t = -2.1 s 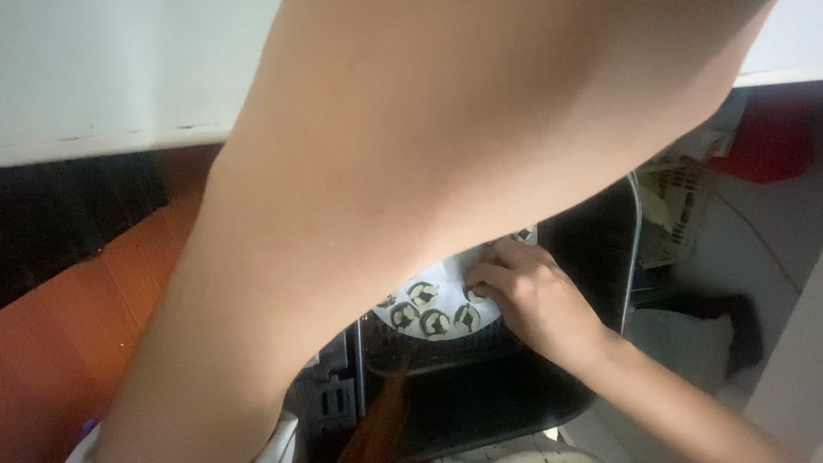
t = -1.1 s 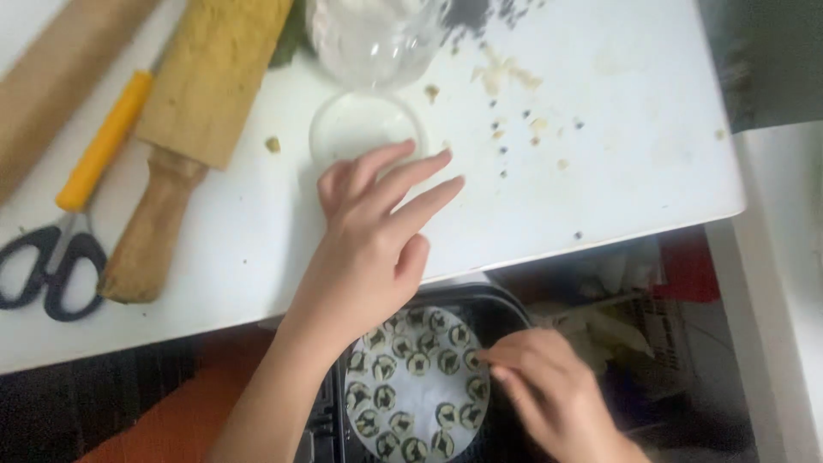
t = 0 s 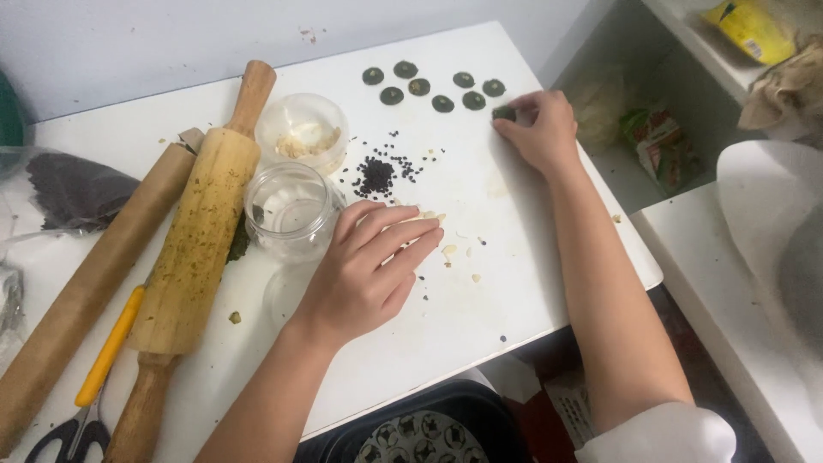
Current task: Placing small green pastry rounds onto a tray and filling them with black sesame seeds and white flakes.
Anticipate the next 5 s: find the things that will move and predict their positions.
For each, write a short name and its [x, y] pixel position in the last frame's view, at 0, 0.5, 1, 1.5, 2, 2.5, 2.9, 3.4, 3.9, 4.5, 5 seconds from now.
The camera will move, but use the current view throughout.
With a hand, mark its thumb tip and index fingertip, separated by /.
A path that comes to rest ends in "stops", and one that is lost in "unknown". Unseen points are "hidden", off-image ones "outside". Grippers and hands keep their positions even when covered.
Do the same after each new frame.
green pastry round: [503, 113] [476, 172] [389, 318] [387, 327] stops
left hand: [409, 258]/[436, 237] [375, 249]/[401, 229] [271, 294]/[279, 263] [240, 297]/[245, 263] [236, 295]/[239, 261] [253, 299]/[267, 270] [265, 298]/[277, 266] [395, 198]/[421, 173] [381, 168]/[385, 162] [382, 176]/[388, 177] [389, 326]/[395, 320]
right hand: [498, 129]/[513, 112] [470, 193]/[476, 172] [413, 345]/[390, 318] [308, 230]/[294, 207] [276, 207]/[345, 238] [403, 368]/[391, 319] [408, 376]/[396, 321] [549, 237]/[549, 208] [547, 242]/[541, 224] [547, 243]/[537, 229] [550, 244]/[537, 232]

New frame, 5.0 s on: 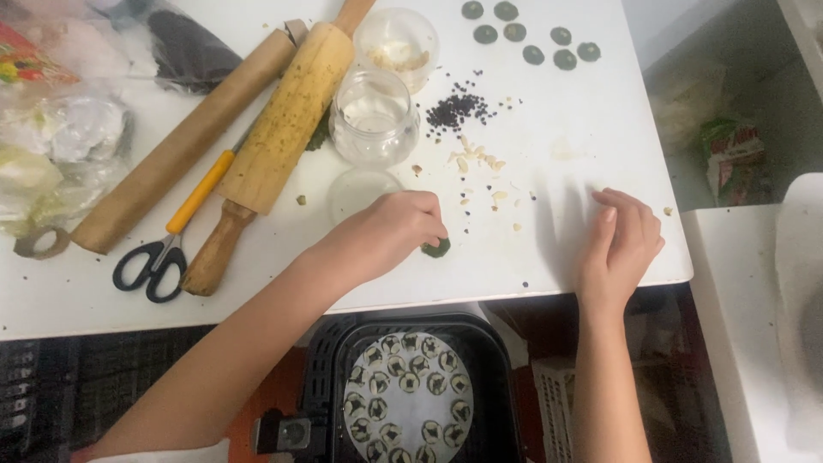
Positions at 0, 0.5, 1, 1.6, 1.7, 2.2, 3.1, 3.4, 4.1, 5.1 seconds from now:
left hand: [432, 244]/[439, 241] [433, 241]/[427, 244] [426, 247]/[436, 245] [423, 240]/[436, 239] [425, 240]/[436, 238] [424, 249]/[427, 233] [423, 242]/[428, 239] [420, 227]/[427, 225] [444, 163]/[452, 166] [430, 228]/[430, 231]

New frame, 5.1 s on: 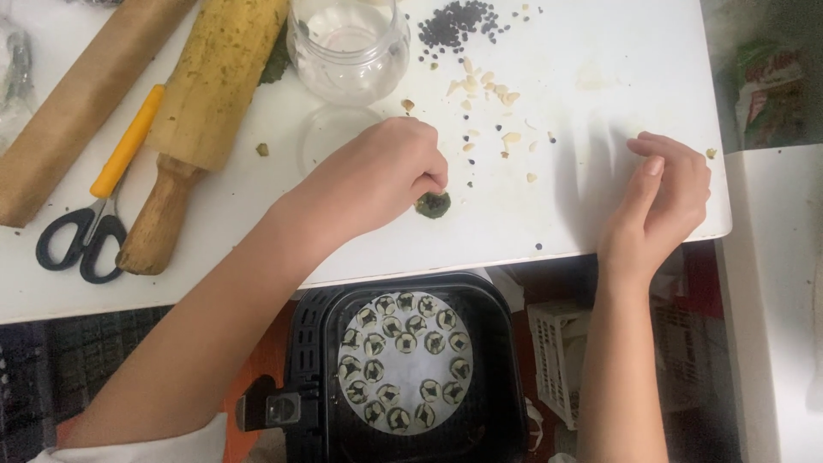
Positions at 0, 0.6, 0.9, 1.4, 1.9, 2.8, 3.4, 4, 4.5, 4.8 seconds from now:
white almond flake: [511, 138] [513, 142] [514, 144] [437, 219] [433, 216] [441, 212] stops
white almond flake: hidden hidden hidden hidden hidden hidden [485, 164] [445, 196] stops
left hand: [437, 185]/[436, 188] [406, 173]/[436, 127] [379, 202]/[413, 165] [389, 214]/[429, 181] [393, 216]/[428, 189] [388, 205]/[423, 174] [387, 208]/[420, 175] [398, 211]/[414, 195] stops
right hand: [655, 161]/[629, 155] [531, 149]/[534, 141] [523, 145]/[530, 144] [454, 230]/[454, 220] [452, 227]/[444, 217] [542, 114]/[537, 91] [509, 160]/[504, 166] [469, 209]/[463, 205] stops

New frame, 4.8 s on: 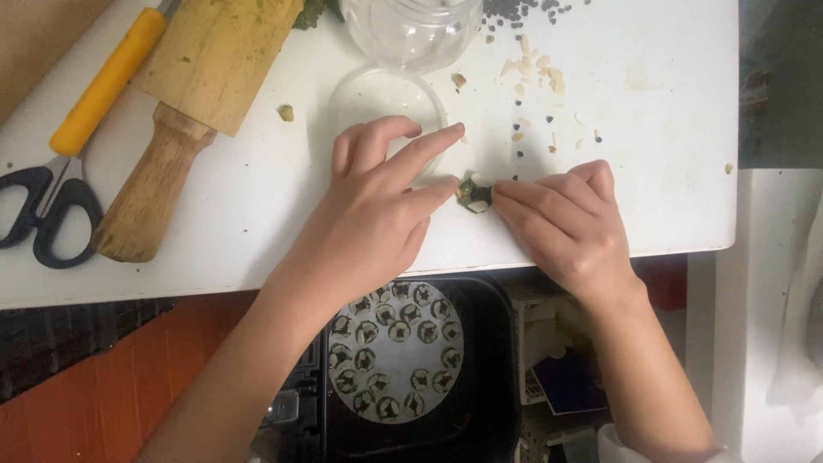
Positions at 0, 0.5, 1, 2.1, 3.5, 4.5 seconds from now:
left hand: [434, 206]/[451, 193] [433, 206]/[454, 193] [430, 204]/[457, 188] [427, 198]/[450, 179] [453, 227]/[453, 179] [459, 218]/[461, 175]
right hand: [505, 207]/[502, 200] [519, 216]/[500, 196] [573, 107]/[581, 89] [489, 201]/[489, 190] [487, 223]/[498, 165] [482, 214]/[498, 173]

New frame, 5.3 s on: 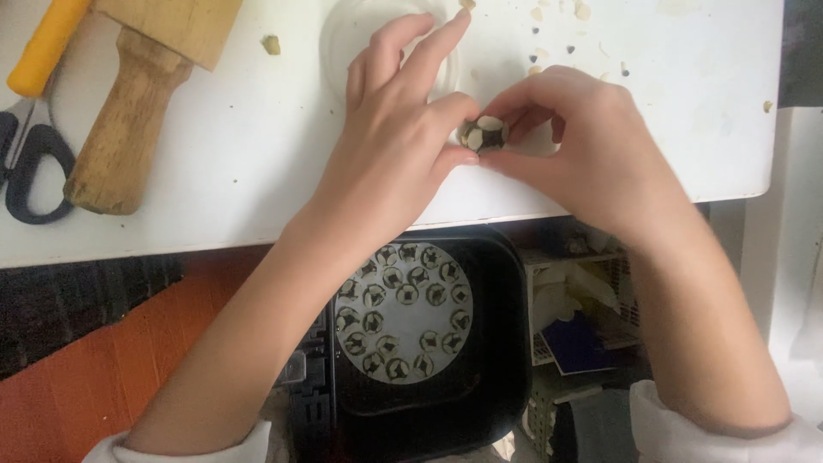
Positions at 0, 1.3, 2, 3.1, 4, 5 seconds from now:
green pastry round: [484, 135] [492, 275] [427, 348] [403, 330] [397, 336] [396, 337]
pinch of black sesame seeds: [490, 138] [493, 268] [432, 342] hidden hidden hidden
white almond flake: [489, 123] [493, 251] [431, 331] hidden hidden hidden
white almond flake: hidden [489, 281] [429, 351] hidden hidden hidden
white almond flake: [504, 134] [505, 266] hidden hidden hidden hidden
white almond flake: [475, 138] [477, 267] [422, 340] hidden hidden hidden
left hand: [472, 161]/[466, 124] [437, 280]/[436, 194] [377, 343]/[379, 306] [367, 341]/[374, 308] stops
right hand: [494, 156]/[500, 115] [508, 259]/[493, 249] [438, 335]/[430, 327] [419, 335]/[416, 313] [423, 333]/[400, 311] [408, 335]/[403, 311]

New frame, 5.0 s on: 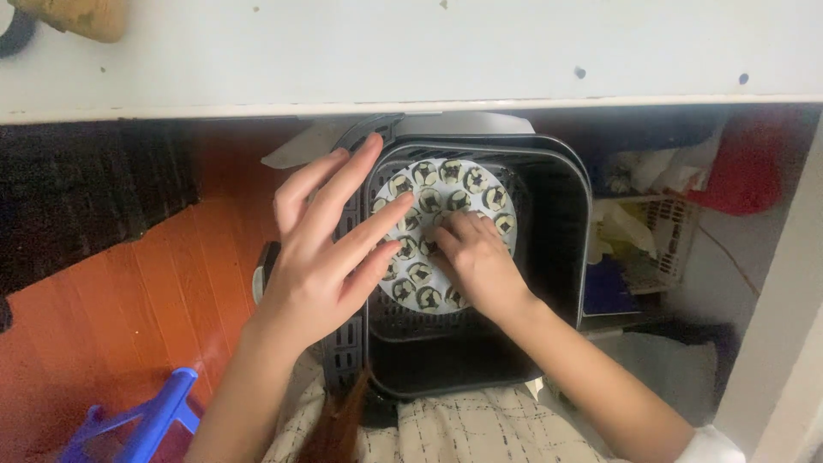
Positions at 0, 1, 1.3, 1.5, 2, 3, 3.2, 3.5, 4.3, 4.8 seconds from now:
left hand: [397, 243]/[409, 197] [395, 240]/[404, 195] [396, 241]/[404, 197] [395, 241]/[404, 197] [455, 163]/[489, 85] [380, 3]/outside [379, 9]/outside outside outside outside
right hand: [435, 261]/[430, 234] [459, 268]/[454, 230] [469, 272]/[478, 244] [507, 257]/[518, 230] [796, 18]/outside outside outside outside outside outside

